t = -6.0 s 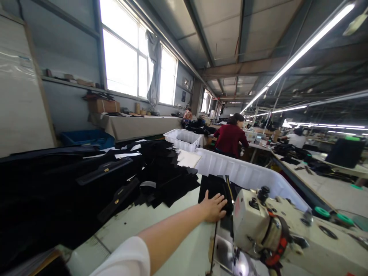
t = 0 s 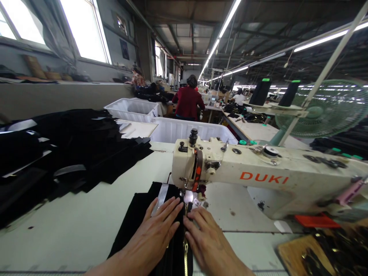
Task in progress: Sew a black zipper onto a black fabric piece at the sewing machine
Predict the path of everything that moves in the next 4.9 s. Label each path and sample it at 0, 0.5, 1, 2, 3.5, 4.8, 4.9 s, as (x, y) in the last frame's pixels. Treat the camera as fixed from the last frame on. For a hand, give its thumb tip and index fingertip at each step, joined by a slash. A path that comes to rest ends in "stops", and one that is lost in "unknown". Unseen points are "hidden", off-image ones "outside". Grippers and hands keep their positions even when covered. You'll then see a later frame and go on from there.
black fabric piece with white label: (149, 228) (149, 227) (150, 224) (152, 227) (143, 246) (151, 220) (151, 218)
black zipper with gold teeth: (186, 249) (186, 247) (187, 241) (186, 241) (186, 265) (186, 227) (186, 225)
left hand: (177, 224)/(185, 206) (176, 228)/(186, 208) (176, 229)/(186, 208) (178, 223)/(186, 202) outside unknown
right hand: (188, 233)/(181, 221) (188, 233)/(180, 220) (188, 223)/(183, 207) (192, 215)/(184, 201) outside (198, 219)/(181, 206) (199, 217)/(183, 203)

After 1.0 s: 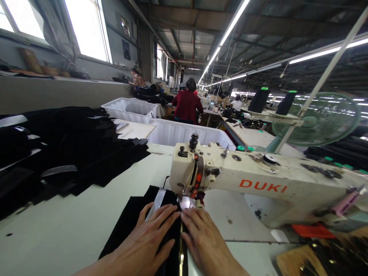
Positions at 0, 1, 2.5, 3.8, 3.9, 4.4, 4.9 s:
black fabric piece with white label: (144, 232) (146, 236) (135, 257) (145, 228) (146, 226) (144, 224) (146, 223)
black zipper with gold teeth: (182, 251) (182, 251) outside (181, 236) (182, 234) (181, 239) (183, 247)
left hand: (171, 238)/(182, 215) (173, 231)/(183, 209) outside unknown
right hand: (184, 232)/(179, 214) (189, 223)/(180, 207) outside (194, 227)/(177, 213) (196, 224)/(179, 209) (193, 212)/(187, 211) (191, 209)/(189, 209)

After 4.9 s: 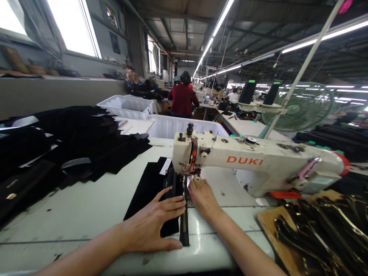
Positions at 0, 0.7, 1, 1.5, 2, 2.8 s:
black fabric piece with white label: (155, 193) (157, 193) (156, 192) (152, 189) (155, 174) (159, 166)
black zipper with gold teeth: (185, 211) (183, 210) (182, 209) (182, 207) (182, 189) (181, 186)
left hand: (179, 252)/(191, 210) (179, 249)/(191, 213) (179, 248)/(191, 212) (175, 242)/(189, 204) (175, 218)/(186, 188) (175, 212)/(184, 183)
right hand: (190, 187)/(188, 187) (188, 181)/(190, 180) (186, 173)/(188, 170) (190, 200)/(181, 194) (191, 199)/(179, 191) (191, 198)/(182, 185)

